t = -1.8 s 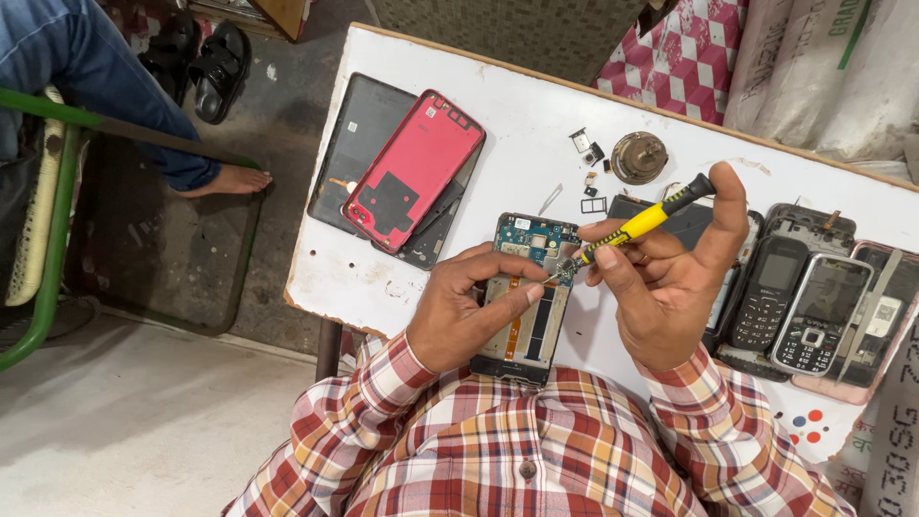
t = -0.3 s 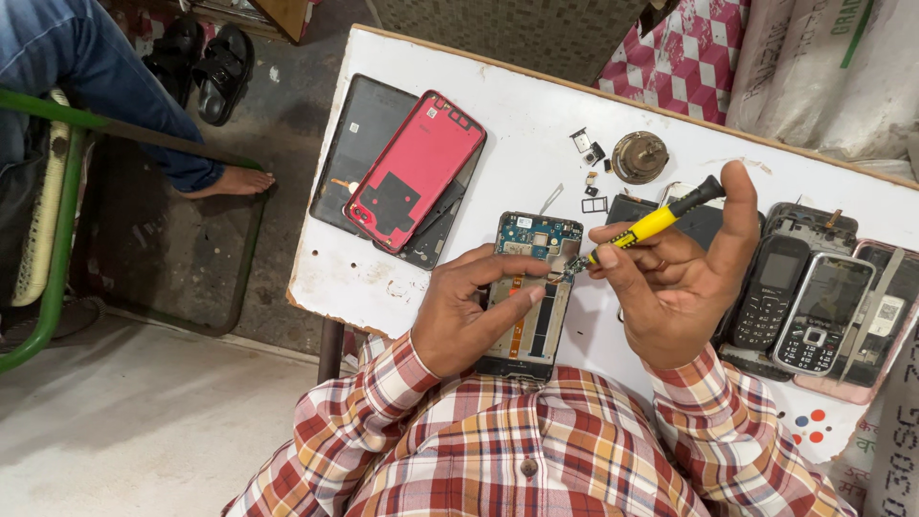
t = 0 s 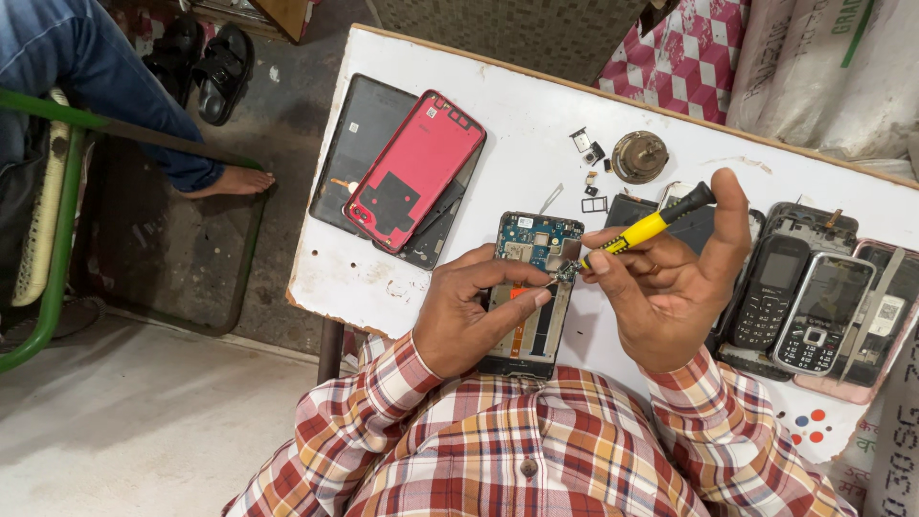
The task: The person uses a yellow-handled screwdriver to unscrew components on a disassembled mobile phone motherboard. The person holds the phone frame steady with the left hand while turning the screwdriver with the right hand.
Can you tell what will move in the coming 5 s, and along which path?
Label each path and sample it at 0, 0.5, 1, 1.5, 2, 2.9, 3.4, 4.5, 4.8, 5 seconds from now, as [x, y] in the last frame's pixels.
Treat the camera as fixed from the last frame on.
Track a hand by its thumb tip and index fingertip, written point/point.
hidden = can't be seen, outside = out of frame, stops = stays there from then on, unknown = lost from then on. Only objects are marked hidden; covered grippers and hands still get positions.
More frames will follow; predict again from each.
yellow and black screwdriver: [639, 231] [647, 248] [635, 247] [637, 257] [629, 269] [636, 259] [627, 261] [614, 271] [607, 267] [604, 265]
left hand: [540, 299]/[544, 282] [540, 307]/[543, 274] [543, 300]/[541, 279] [540, 300]/[539, 284] [540, 301]/[540, 285] [534, 290]/[531, 244] [518, 268]/[529, 247] stops
right hand: [606, 257]/[718, 187] [609, 267]/[738, 214] [597, 271]/[716, 207] [598, 278]/[727, 221] [589, 284]/[714, 237] [599, 273]/[721, 231] [587, 278]/[700, 235] [578, 281]/[675, 258] [585, 287]/[661, 250] [582, 279]/[660, 238]

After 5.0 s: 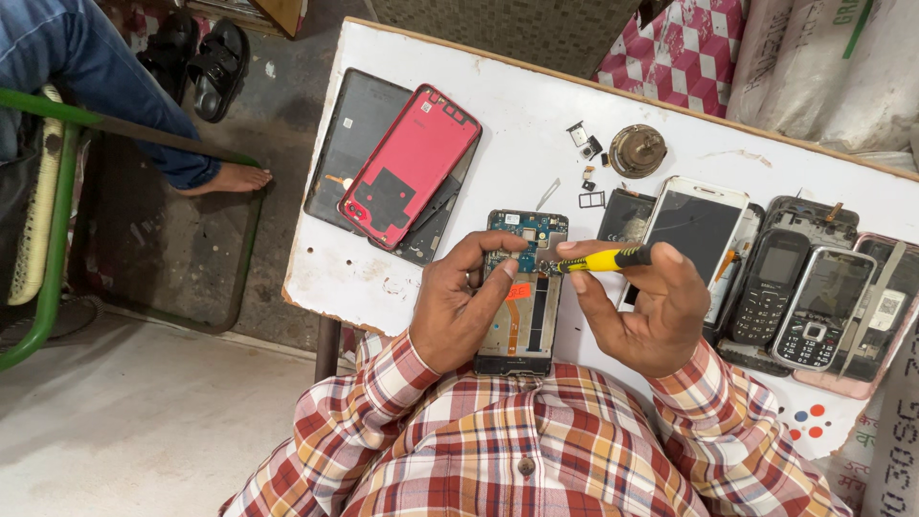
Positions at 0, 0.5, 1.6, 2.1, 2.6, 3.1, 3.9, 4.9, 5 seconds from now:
yellow and black screwdriver: [600, 261] [600, 264] [630, 214] [606, 226] [595, 225] [606, 227] [598, 251] stops
left hand: [511, 265]/[520, 243] [513, 267]/[522, 243] [538, 295]/[533, 271] [536, 291]/[537, 276] [527, 287]/[540, 268] [534, 295]/[544, 274] [537, 297]/[541, 284] [543, 306]/[540, 286] [542, 303]/[541, 286]
right hand: [578, 275]/[656, 234] [573, 282]/[662, 237] [607, 240]/[700, 164] [597, 250]/[660, 153] [579, 250]/[648, 155] [579, 248]/[651, 157] [568, 270]/[648, 193] [572, 271]/[660, 198] [572, 272]/[658, 199]

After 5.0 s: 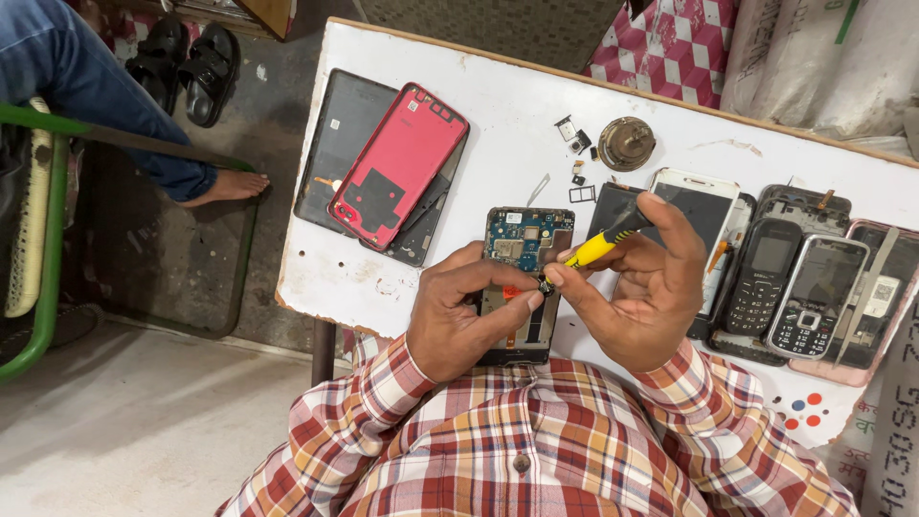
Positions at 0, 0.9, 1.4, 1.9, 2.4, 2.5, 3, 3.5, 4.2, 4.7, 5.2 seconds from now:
yellow and black screwdriver: [590, 251] [596, 245] [593, 246] [644, 241] [637, 258] [636, 258] [637, 264] [634, 262] [635, 246] [629, 269] [624, 271]
left hand: [532, 301]/[531, 284] [533, 307]/[534, 284] [527, 304]/[527, 290] [519, 290]/[526, 286] [517, 290]/[525, 290] [517, 290]/[525, 290] [523, 290]/[528, 284] [523, 294]/[525, 288] [531, 303]/[532, 287] stops
right hand: [561, 270]/[644, 195] [567, 263]/[652, 187] [565, 264]/[647, 187] [619, 249]/[737, 194] [603, 268]/[725, 227] [602, 268]/[726, 230] [600, 269]/[725, 239] [598, 271]/[722, 232] [607, 257]/[718, 208] [599, 276]/[713, 233] [592, 281]/[704, 237]

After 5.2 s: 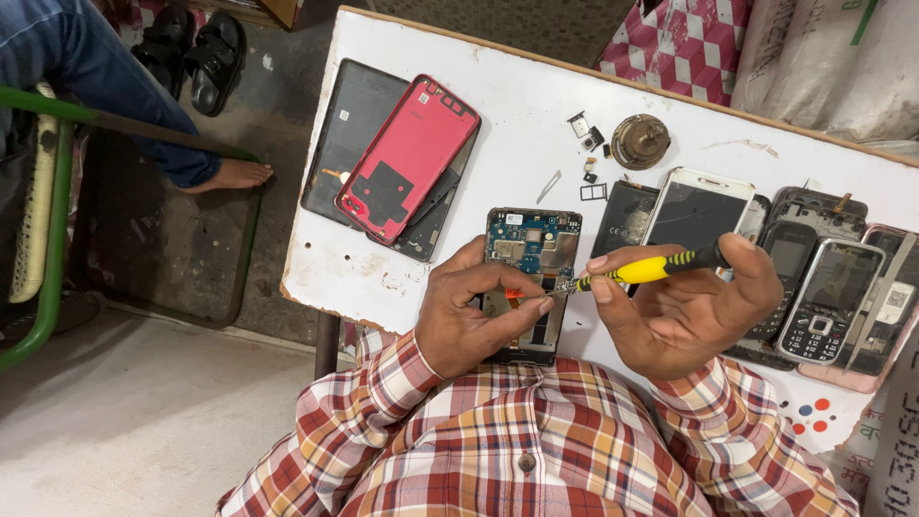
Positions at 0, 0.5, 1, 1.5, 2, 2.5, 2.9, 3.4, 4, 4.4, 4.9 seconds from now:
yellow and black screwdriver: [638, 271] [636, 272] [640, 264] [641, 255] [614, 264] [607, 266] [603, 267] [602, 274] [626, 211] [636, 230] [626, 250]
left hand: [543, 307]/[538, 294] [542, 308]/[538, 293] [546, 311]/[533, 289] [505, 260]/[498, 223] [510, 258]/[501, 217] [511, 259]/[504, 221] [512, 258]/[506, 223] [511, 260]/[509, 226] [533, 284]/[533, 257] [532, 280]/[530, 266] [531, 283]/[531, 267]
right hand: [604, 280]/[723, 239] [602, 281]/[722, 235] [608, 271]/[725, 228] [612, 260]/[733, 227] [582, 273]/[682, 248] [579, 274]/[668, 252] [576, 279]/[664, 249] [584, 275]/[670, 242] [613, 233]/[701, 161] [619, 246]/[719, 190] [608, 264]/[715, 215]

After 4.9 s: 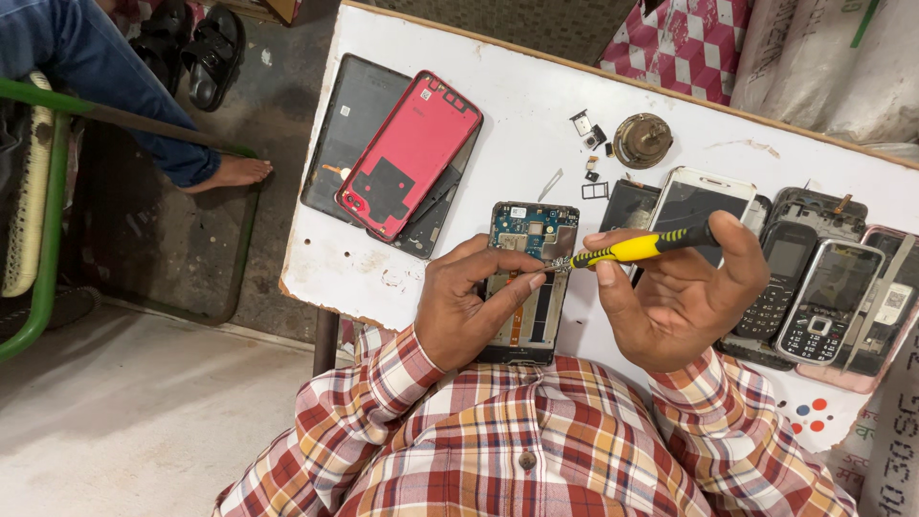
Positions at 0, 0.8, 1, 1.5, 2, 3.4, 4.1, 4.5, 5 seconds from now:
yellow and black screwdriver: [630, 250] [613, 266] [616, 260] [624, 250] [614, 254] [610, 258] [604, 263] [628, 251] [627, 213]
left hand: [534, 282]/[534, 266] [531, 280]/[533, 265] [532, 279]/[533, 264] [506, 257]/[500, 225] [509, 256]/[502, 226] [508, 256]/[505, 231] [510, 259]/[507, 238] [509, 257]/[521, 246] [542, 291]/[538, 266]
right hand: [612, 264]/[721, 215] [589, 282]/[684, 255] [597, 276]/[698, 245] [600, 262]/[705, 222] [592, 270]/[684, 236] [587, 271]/[675, 247] [581, 277]/[661, 249] [602, 263]/[711, 224] [610, 230]/[695, 160]

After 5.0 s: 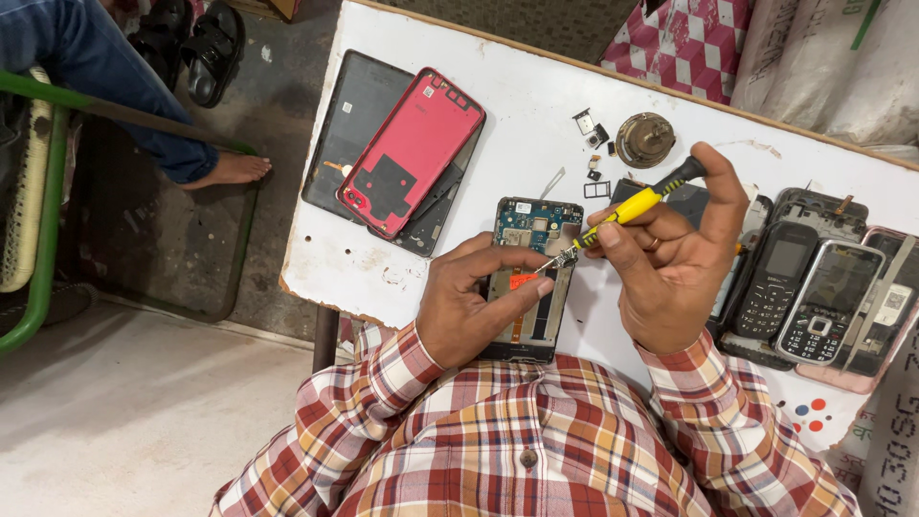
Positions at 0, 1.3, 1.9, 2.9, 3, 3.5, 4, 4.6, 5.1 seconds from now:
yellow and black screwdriver: [627, 211] [602, 224] [614, 222] [616, 236] [620, 230] [617, 235] [623, 233] [639, 226] [615, 243]
left hand: [542, 289]/[539, 264] [524, 279]/[550, 263] [540, 298]/[547, 273] [550, 297]/[542, 271] [551, 301]/[546, 269] [549, 294]/[543, 273] [549, 290]/[548, 272] [518, 258]/[525, 259] [513, 266]/[527, 266]
right hand: [611, 228]/[696, 159] [588, 238]/[651, 149] [590, 233]/[659, 154] [589, 248]/[667, 183] [593, 243]/[675, 168] [589, 245]/[674, 176] [592, 245]/[674, 183] [612, 235]/[698, 174] [597, 250]/[607, 212]

